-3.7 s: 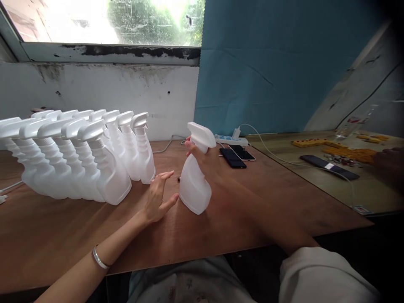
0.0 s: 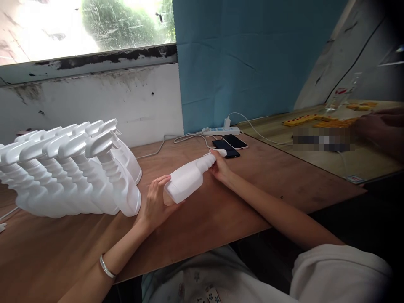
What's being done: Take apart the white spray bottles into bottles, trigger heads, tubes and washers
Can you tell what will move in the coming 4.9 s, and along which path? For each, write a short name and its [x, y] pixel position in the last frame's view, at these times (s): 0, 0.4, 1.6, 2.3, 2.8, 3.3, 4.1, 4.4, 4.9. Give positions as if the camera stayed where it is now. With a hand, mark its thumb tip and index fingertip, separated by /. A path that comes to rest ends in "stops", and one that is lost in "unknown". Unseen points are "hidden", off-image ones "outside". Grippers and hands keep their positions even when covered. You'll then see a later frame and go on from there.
white plastic bottle: [188, 178] [182, 181] [178, 174] [175, 150] [144, 146] stops
white trigger spray head: [219, 154] [214, 153] [217, 153] [212, 144] [169, 139] [177, 138] [197, 114] [163, 132] [144, 168]
thin translucent dip tube: hidden hidden hidden hidden hidden [167, 141] [181, 125] [157, 140] [142, 154]
right hand: [211, 151]/[212, 155] [206, 152]/[207, 154] [207, 150]/[207, 153] [205, 141]/[204, 142] [167, 136]/[168, 137] [170, 135]/[171, 137] [190, 115]/[194, 115] [162, 139]/[165, 133] [153, 166]/[148, 166]

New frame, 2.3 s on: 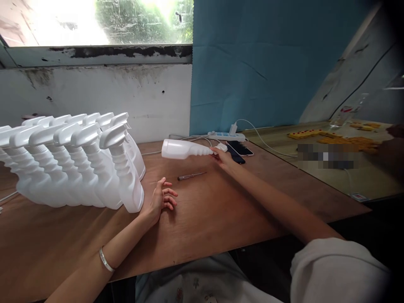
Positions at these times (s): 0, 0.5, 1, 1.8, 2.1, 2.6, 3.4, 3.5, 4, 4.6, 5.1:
white plastic bottle: [184, 150] [150, 143] [147, 143] stops
white trigger spray head: [221, 148] [177, 139] [186, 139] [210, 116] [177, 131] [153, 165] [151, 171] [152, 171] [151, 157] [168, 177] [175, 186]
thin translucent dip tube: hidden hidden [172, 140] [188, 126] [163, 138] [147, 151] [148, 154] [148, 154] [151, 147] [195, 153] [225, 185]
left hand: [165, 178]/[171, 185] [166, 178]/[172, 187] [167, 179]/[173, 188] [169, 182]/[173, 188] [171, 185]/[173, 190] [174, 189]/[174, 191] [174, 191]/[174, 192] [174, 191]/[174, 192] [175, 191]/[173, 192] [174, 183]/[173, 182] [178, 187]/[174, 180]
right hand: [213, 145]/[212, 145] [174, 136]/[174, 137] [177, 135]/[177, 136] [201, 117]/[204, 117] [171, 138]/[174, 132] [158, 164]/[154, 163] [155, 169]/[153, 168] [155, 168]/[152, 167] [157, 155]/[153, 155] [176, 173]/[170, 170] [184, 189]/[177, 181]

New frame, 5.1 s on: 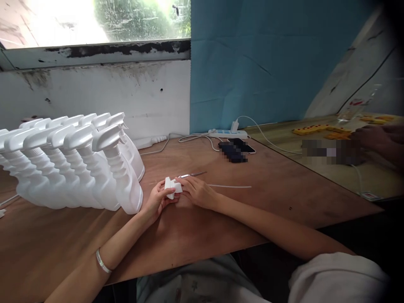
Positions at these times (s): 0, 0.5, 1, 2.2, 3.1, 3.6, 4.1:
white trigger spray head: [172, 187] [169, 191] stops
small thin screwdriver: [191, 175] [191, 175] [191, 175] [191, 175] [191, 175] [185, 176] [193, 188]
thin translucent dip tube: [224, 186] [213, 185] [209, 183] [162, 179] [181, 187] stops
left hand: [176, 188]/[172, 181] [179, 189]/[173, 183] [181, 192]/[174, 189] [167, 183]/[166, 189] [168, 182]/[171, 181] [169, 183]/[176, 185] [169, 183]/[175, 185]
right hand: [182, 190]/[175, 182] [181, 195]/[180, 194] [181, 198]/[181, 199] [184, 196]/[183, 198] [197, 177]/[193, 178] [189, 176]/[183, 170] [191, 190]/[189, 189]

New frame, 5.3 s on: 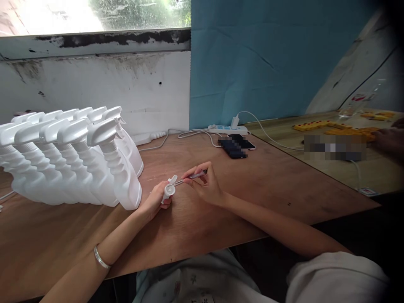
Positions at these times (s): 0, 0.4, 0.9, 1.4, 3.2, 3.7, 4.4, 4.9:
white trigger spray head: [169, 189] [172, 193] [171, 186] [172, 175] [199, 160] [199, 160] [213, 171] [215, 174]
small thin screwdriver: [192, 177] [191, 176] [191, 175] [191, 173] [206, 178] [207, 179] [242, 174] [226, 182]
thin translucent dip tube: [179, 183] [179, 183] [179, 183] [179, 183] [179, 183] [179, 183] [179, 183] [176, 174]
small white washer: [170, 190] [172, 197] [178, 200] stops
left hand: [171, 181]/[170, 188] [176, 183]/[174, 189] [177, 187]/[170, 179] [178, 175]/[169, 178] unknown
right hand: [186, 181]/[199, 174] [185, 179]/[197, 169] [186, 176]/[194, 166] [186, 182]/[183, 173] [203, 156]/[202, 161] [203, 156]/[203, 161] [215, 169]/[212, 166] [214, 166]/[203, 163]

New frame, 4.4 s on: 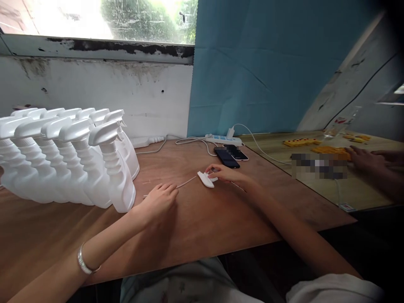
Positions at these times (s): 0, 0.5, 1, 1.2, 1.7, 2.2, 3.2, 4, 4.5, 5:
white plastic bottle: [119, 179] [119, 179] [119, 179] [119, 179] [121, 179] [184, 179] [175, 178] [174, 179] [173, 173] [153, 144]
white trigger spray head: [104, 135] [104, 135] [104, 135] [104, 135] [112, 135] [219, 149] [218, 157] [217, 154] [219, 151] [187, 136]
small thin screwdriver: [232, 183] [217, 189] [198, 198] stops
thin translucent dip tube: [180, 185] [172, 178] [161, 173] stops
left hand: [176, 203]/[179, 196] [176, 198]/[173, 184] [177, 206]/[173, 187] [177, 205]/[173, 188] [175, 205]/[174, 191] [170, 194]/[151, 167] unknown
right hand: [209, 177]/[207, 173] [208, 174]/[198, 170] [183, 178]/[182, 177] [146, 169]/[149, 162] [109, 160]/[117, 151] [206, 147]/[208, 150] [206, 158]/[206, 159] [208, 157]/[208, 157] [205, 156]/[209, 155] [179, 135]/[179, 135]

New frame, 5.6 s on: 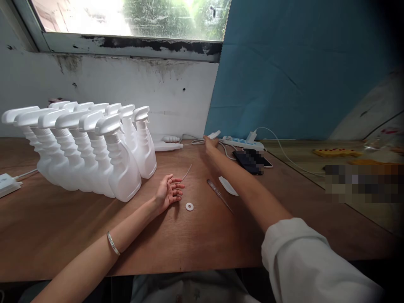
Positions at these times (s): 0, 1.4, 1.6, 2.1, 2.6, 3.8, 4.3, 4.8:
white trigger spray head: [213, 136] [181, 185] [181, 186] [180, 180] [177, 180] [159, 169] [159, 168] [176, 179]
thin translucent dip tube: [185, 176] [185, 176] [185, 176] [185, 176] [185, 176] [185, 176] [172, 181] [191, 174]
thin translucent dip tube: [194, 143] [223, 183] [223, 182] [228, 182] [229, 178] [172, 195] [169, 184] [193, 178]
left hand: [172, 176]/[180, 180] [190, 183]/[187, 189] [189, 182]/[186, 191] [186, 178]/[186, 185] [183, 176]/[186, 181] [161, 163]/[159, 171] [161, 163]/[161, 171] [178, 177]/[181, 177]
right hand: [207, 132]/[208, 132] [193, 190]/[185, 190] [192, 194]/[186, 192] [197, 184]/[187, 179] [191, 181]/[186, 183] [186, 182]/[179, 180] [176, 180]/[176, 183] [210, 183]/[210, 181]

